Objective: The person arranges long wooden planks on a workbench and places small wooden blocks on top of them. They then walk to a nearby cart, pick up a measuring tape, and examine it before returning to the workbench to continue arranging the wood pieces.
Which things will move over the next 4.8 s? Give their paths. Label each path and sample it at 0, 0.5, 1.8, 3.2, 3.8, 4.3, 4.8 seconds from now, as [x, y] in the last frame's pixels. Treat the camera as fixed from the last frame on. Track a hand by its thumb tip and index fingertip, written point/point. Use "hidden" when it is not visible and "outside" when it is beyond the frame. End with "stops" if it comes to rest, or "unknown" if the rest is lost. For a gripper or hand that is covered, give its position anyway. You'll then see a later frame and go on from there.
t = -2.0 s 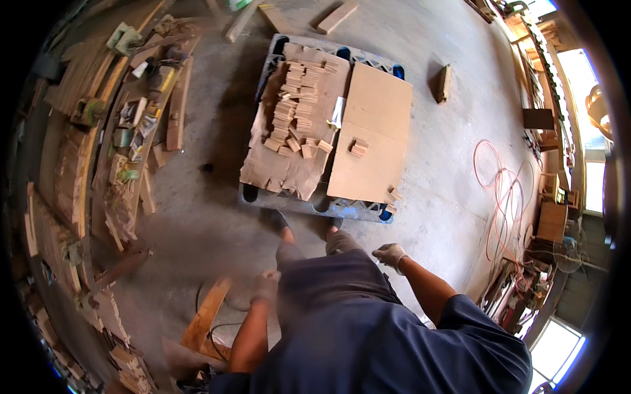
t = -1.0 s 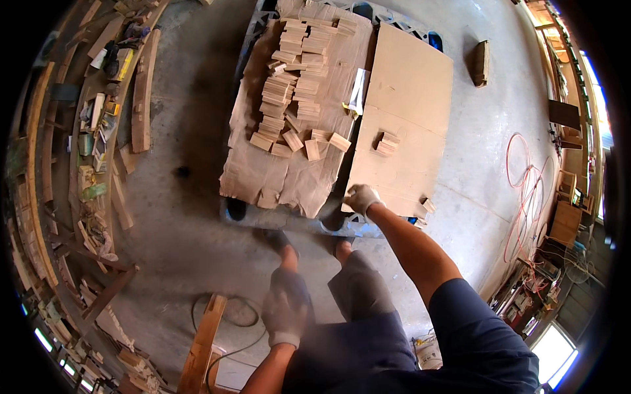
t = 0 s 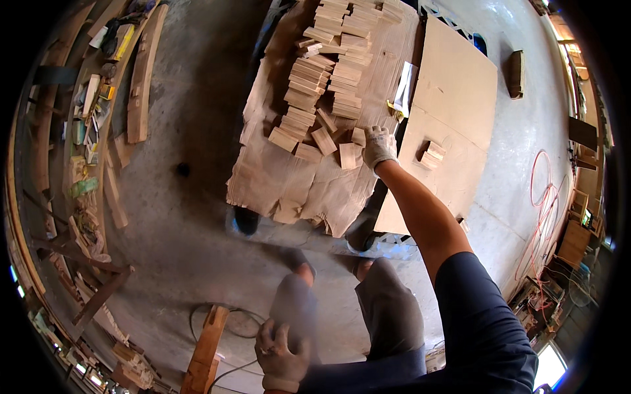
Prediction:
white paper strip with yellow tape: [403, 91] [403, 91] [403, 91] [403, 91] [405, 88] [396, 274] outside
small stack of wooden pieces: [361, 137] [353, 150] [346, 142] [347, 123] [355, 133] stops
left hand: [306, 342]/[286, 327] [308, 342]/[287, 327] [308, 339]/[289, 325] [306, 335]/[287, 321] [307, 335]/[288, 321] [349, 337]/[335, 325] [353, 344]/[353, 324]
right hand: [366, 145]/[366, 132] [353, 159]/[366, 155] [344, 157]/[361, 147] [357, 128]/[356, 122] [387, 126]/[395, 116] [418, 285]/[400, 274] [426, 377]/[409, 365]

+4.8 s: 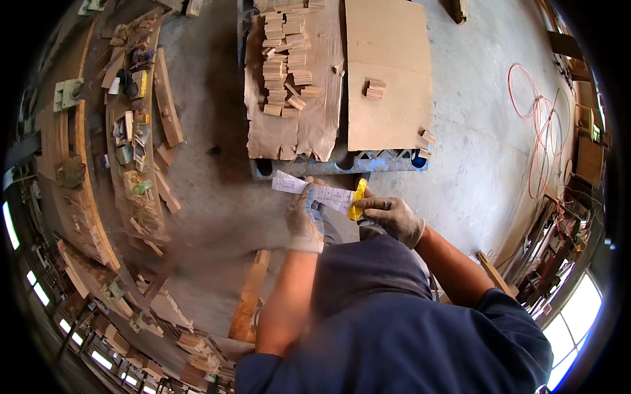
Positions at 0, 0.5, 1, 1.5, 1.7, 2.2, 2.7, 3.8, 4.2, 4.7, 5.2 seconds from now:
white paper strip with yellow tape: [317, 193] [360, 203] [350, 217] [342, 209] [342, 209] [338, 208] [338, 207] [339, 204] [344, 199] stops
left hand: [308, 185]/[310, 178] [351, 223]/[350, 212] [316, 231]/[315, 215] [297, 216]/[300, 203] [292, 212]/[296, 200] [287, 209]/[290, 196] [285, 207]/[288, 195] [285, 206]/[288, 193] [288, 208]/[294, 194] [288, 205]/[293, 193] [288, 204]/[290, 191]
right hand: [368, 213]/[357, 208] [356, 199]/[361, 195] [392, 182]/[385, 186] [393, 186]/[385, 188] [392, 187]/[385, 187] [395, 185]/[380, 184] [393, 187]/[378, 187] [392, 187]/[379, 186] [394, 178]/[386, 172] [393, 182]/[387, 173] [393, 186]/[387, 175]

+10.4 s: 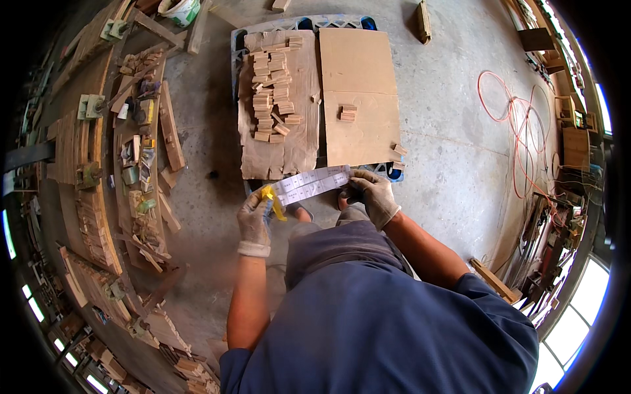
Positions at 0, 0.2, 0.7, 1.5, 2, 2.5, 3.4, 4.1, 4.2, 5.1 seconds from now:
white paper strip with yellow tape: [309, 184] [309, 185] [308, 185] [308, 186] [308, 186] [307, 186] [305, 189] [269, 153] [263, 152] [275, 145]
left hand: [267, 198]/[269, 189] [266, 197]/[268, 188] [266, 196]/[269, 189] [266, 197]/[268, 189] [267, 197]/[268, 189] [268, 200]/[269, 190] [279, 207]/[281, 200] [308, 248]/[293, 239] [309, 247]/[294, 239] [307, 241]/[292, 232]
right hand: [353, 179]/[346, 175] [353, 178]/[346, 175] [354, 178]/[347, 175] [354, 178]/[346, 176] [354, 178]/[346, 175] [353, 178]/[346, 174] [340, 181]/[337, 184] [276, 151]/[275, 152] [272, 148]/[271, 149] [299, 140]/[302, 135]

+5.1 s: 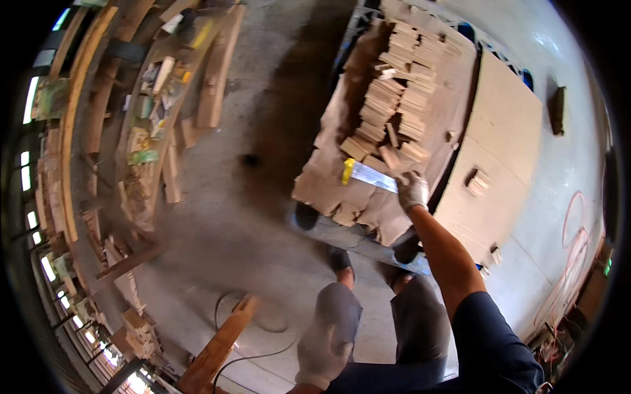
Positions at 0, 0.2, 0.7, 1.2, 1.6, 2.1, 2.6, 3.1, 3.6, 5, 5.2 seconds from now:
white paper strip with yellow tape: [371, 176] [356, 175] stops
small wooden block: [389, 157] [386, 155] [381, 158] [372, 176] [369, 180] stops
small wooden block: [375, 164] [375, 164] [375, 164] [375, 164] [375, 164] [373, 162] [392, 181] [393, 189] stops
left hand: [350, 348]/[335, 326] [347, 349]/[332, 328] [344, 348]/[331, 328] [346, 347]/[333, 326] [346, 347]/[331, 327] [346, 348]/[331, 327] [345, 348]/[330, 328] [355, 339]/[338, 322] [311, 327]/[313, 323] [356, 384]/[352, 382] [364, 385]/[358, 381]
right hand: [397, 180]/[404, 175] [380, 182]/[385, 167] [385, 185]/[382, 173] [377, 196]/[376, 191] [383, 174]/[386, 161] [378, 171]/[384, 161] [394, 185]/[393, 184] [417, 278]/[420, 275] [457, 310]/[457, 310] [471, 348]/[473, 346] [474, 340]/[476, 338]

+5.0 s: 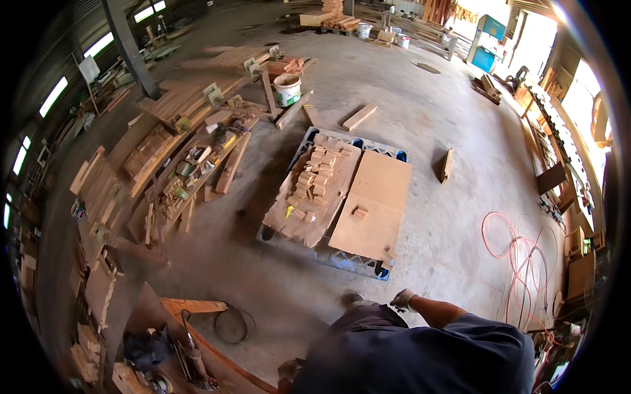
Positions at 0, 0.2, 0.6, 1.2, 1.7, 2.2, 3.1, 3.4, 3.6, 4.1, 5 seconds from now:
left hand: [300, 364]/[297, 365] [309, 368]/[304, 366] [342, 368]/[340, 367] [362, 387]/[363, 386] outside outside outside outside outside outside outside
right hand: [388, 304]/[392, 306] [385, 294]/[388, 295] [411, 280]/[413, 281] [378, 294]/[380, 294] [364, 328]/[366, 327] [300, 362]/[297, 358] [294, 384]/[274, 382] [294, 382]/[273, 379] [294, 382]/[274, 379] [288, 384]/[280, 380] [289, 383]/[275, 381]

